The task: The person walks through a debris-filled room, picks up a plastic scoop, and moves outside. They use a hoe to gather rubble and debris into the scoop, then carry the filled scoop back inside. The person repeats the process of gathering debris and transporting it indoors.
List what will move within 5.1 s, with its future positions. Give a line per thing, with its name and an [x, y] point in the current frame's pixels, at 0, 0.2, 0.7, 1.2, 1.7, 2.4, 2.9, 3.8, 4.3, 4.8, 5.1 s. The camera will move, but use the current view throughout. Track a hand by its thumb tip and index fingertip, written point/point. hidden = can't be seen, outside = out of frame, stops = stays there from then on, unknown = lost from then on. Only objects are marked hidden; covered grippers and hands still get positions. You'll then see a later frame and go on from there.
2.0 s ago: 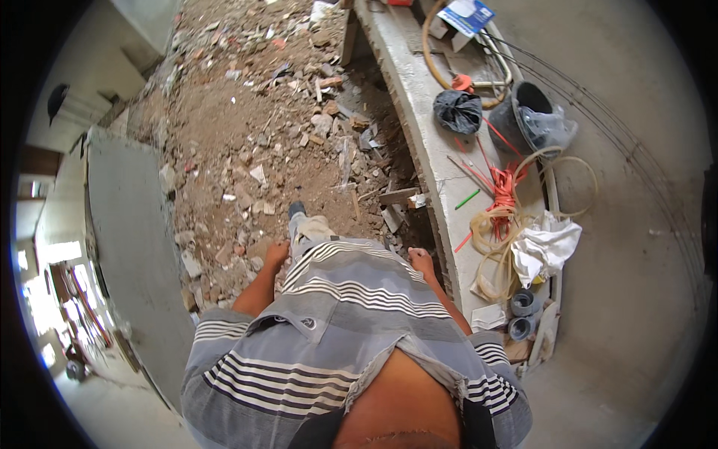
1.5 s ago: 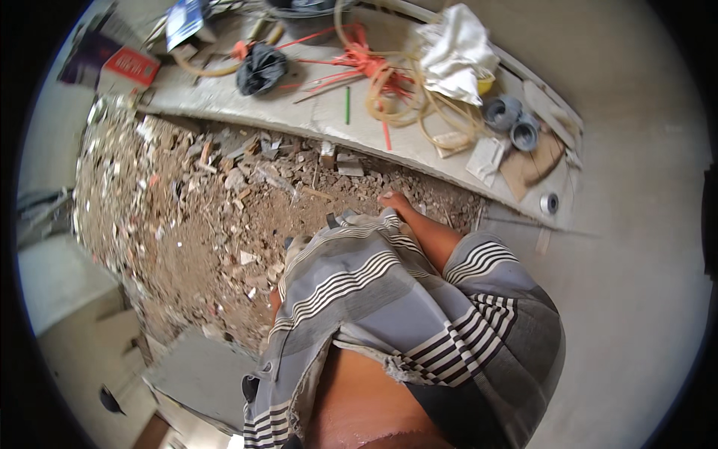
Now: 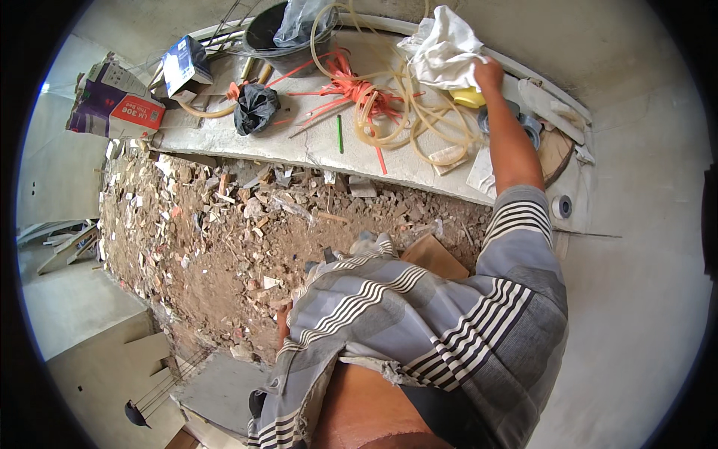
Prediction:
crumpled white cloth: [447, 51] [454, 48] [448, 65] [435, 90] stops
yellow plastic dipper: [468, 97] [468, 97] [467, 102] [467, 107] [255, 205] [217, 221] [206, 129] [210, 128] stops
left hand: [293, 303]/[296, 307] [291, 298]/[294, 302] [293, 291]/[296, 296] [297, 294]/[303, 299] [285, 293]/[292, 300] [274, 317]/[276, 319] [255, 318]/[263, 319] [288, 330]/[289, 331] [247, 334]/[248, 332] [261, 287]/[263, 288] [284, 304]/[281, 294]
right hand: [474, 59]/[481, 57] [496, 52]/[498, 57] [491, 93]/[488, 87] [487, 88]/[485, 95] [300, 201]/[300, 195] [237, 213]/[240, 206] [230, 135]/[228, 132] [257, 213]/[261, 207] [340, 248]/[346, 246] [398, 298]/[404, 297] [397, 307]/[398, 309]

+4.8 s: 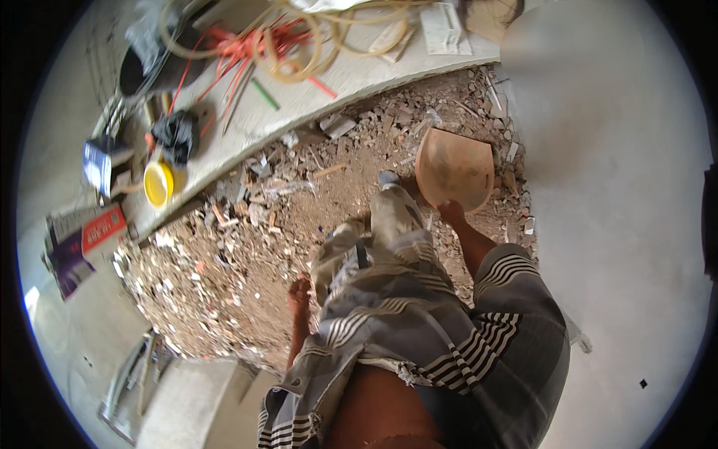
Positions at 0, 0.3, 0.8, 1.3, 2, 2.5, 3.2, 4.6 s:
large orange plastic scoop: [454, 169] [454, 169] [451, 183] [449, 179] [450, 176] [457, 151] [386, 116] [252, 219]
left hand: [302, 282]/[306, 281] [332, 284]/[324, 276] [313, 283]/[302, 282] [314, 281]/[304, 280] [322, 292]/[312, 290] [346, 279]/[339, 281] [376, 319]/[381, 318] [304, 369]/[306, 364]
right hand: [436, 209]/[441, 205] [441, 217]/[443, 218] [450, 202]/[446, 208] [457, 205]/[450, 205] [448, 198]/[442, 199] [478, 143]/[473, 143] [385, 134]/[392, 122] [212, 256]/[220, 254]

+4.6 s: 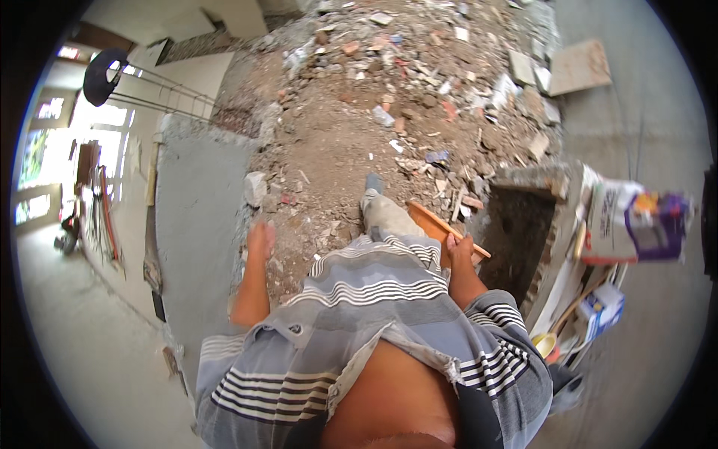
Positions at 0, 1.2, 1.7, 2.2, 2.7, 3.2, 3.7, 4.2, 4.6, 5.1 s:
large orange plastic scoop: [442, 232] [392, 60] [339, 12] [241, 3] [174, 22] [167, 34] [155, 40] [134, 48] [126, 55] [111, 67]
left hand: [265, 221]/[270, 222] [247, 100]/[255, 105] [228, 86]/[232, 92] [258, 90]/[263, 95] [198, 85]/[204, 84] [154, 90]/[157, 92] [162, 93]/[164, 95] [104, 110]/[107, 110] [91, 108]/[93, 110] [104, 122]/[105, 122]
right hand: [470, 233]/[461, 235] [416, 37]/[413, 44] [356, 1]/[352, 7] outside [179, 3]/[179, 6] [170, 18]/[173, 20] [152, 32]/[152, 36] [136, 34]/[137, 39] [128, 47]/[126, 52] [113, 56]/[112, 62]

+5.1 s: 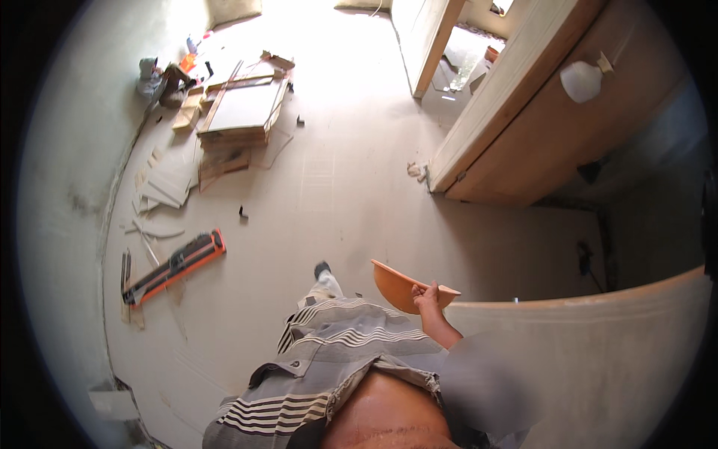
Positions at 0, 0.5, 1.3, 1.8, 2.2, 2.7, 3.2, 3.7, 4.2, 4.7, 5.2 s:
large orange plastic scoop: [408, 288] [401, 185] [398, 88] [385, 57] [379, 45] [367, 20] [352, 10] outside outside outside outside
left hand: [277, 363]/[278, 370] [296, 127]/[296, 131] [300, 100]/[301, 104] [321, 42]/[319, 47] [304, 59]/[303, 60] [304, 19]/[302, 21] [304, 15]/[305, 16] [290, 8]/[289, 10] outside outside outside
right hand: [437, 281]/[421, 285] [430, 182]/[416, 182] [415, 84]/[404, 87] [403, 55]/[396, 58] [391, 40]/[384, 44] [381, 17]/[375, 19] [362, 6]/[359, 8] outside outside outside outside

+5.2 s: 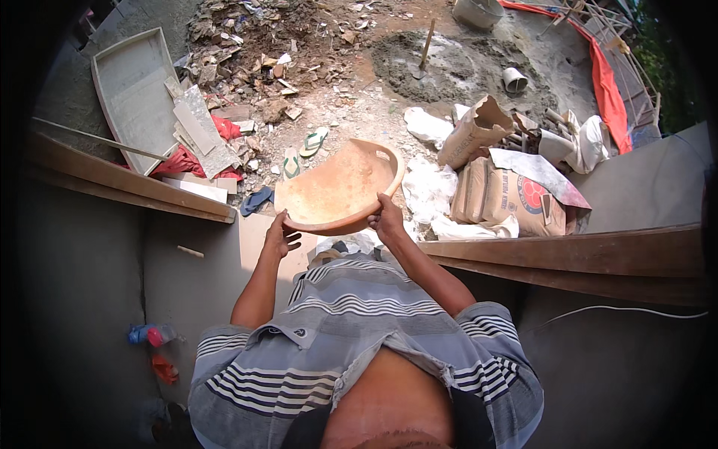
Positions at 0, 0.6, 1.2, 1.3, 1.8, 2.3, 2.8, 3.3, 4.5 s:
large orange plastic scoop: [340, 189] [320, 117] [293, 106] [294, 101] [311, 47] [338, 14] outside outside outside
left hand: [285, 211]/[291, 222] [291, 137]/[289, 142] [283, 110]/[278, 123] [285, 104]/[281, 117] [305, 51]/[299, 62] [329, 22]/[325, 26] outside outside outside
right hand: [380, 195]/[374, 202] [374, 117]/[372, 127] [422, 100]/[421, 107] [422, 96]/[422, 102] [414, 95]/[416, 95] [421, 28]/[418, 32] outside/[404, 1] [421, 10]/[419, 14] outside

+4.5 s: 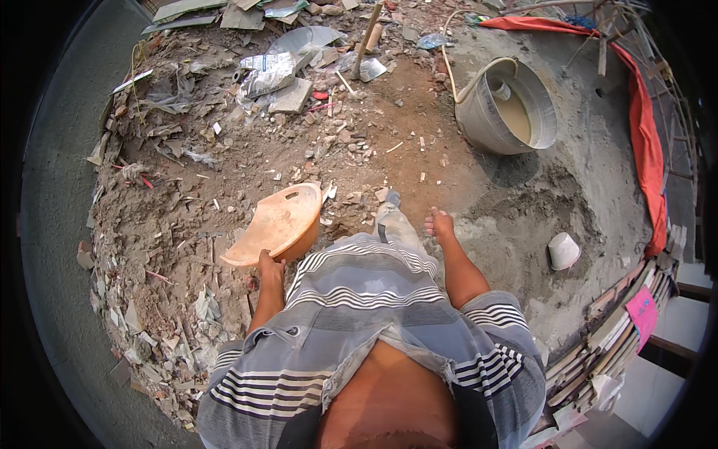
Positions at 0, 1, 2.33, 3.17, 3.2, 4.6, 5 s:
large orange plastic scoop: [277, 227] [313, 195] [353, 239] [427, 211] [430, 211] [419, 224] [404, 215]
hoe with wooden handle: [366, 45] [366, 45] [365, 57] [369, 69] [369, 69] [280, 251] [300, 269]
left hand: [267, 248]/[267, 252] [302, 221]/[302, 225] [382, 248]/[383, 251] [457, 209]/[453, 212] [459, 208]/[457, 210] [440, 202]/[441, 201] [426, 190]/[427, 187]
right hand: [433, 208]/[430, 213] [440, 190]/[440, 197] [378, 17]/[376, 9] [383, 22]/[381, 21] [384, 25]/[384, 26] [288, 205]/[284, 211] [310, 248]/[308, 249]

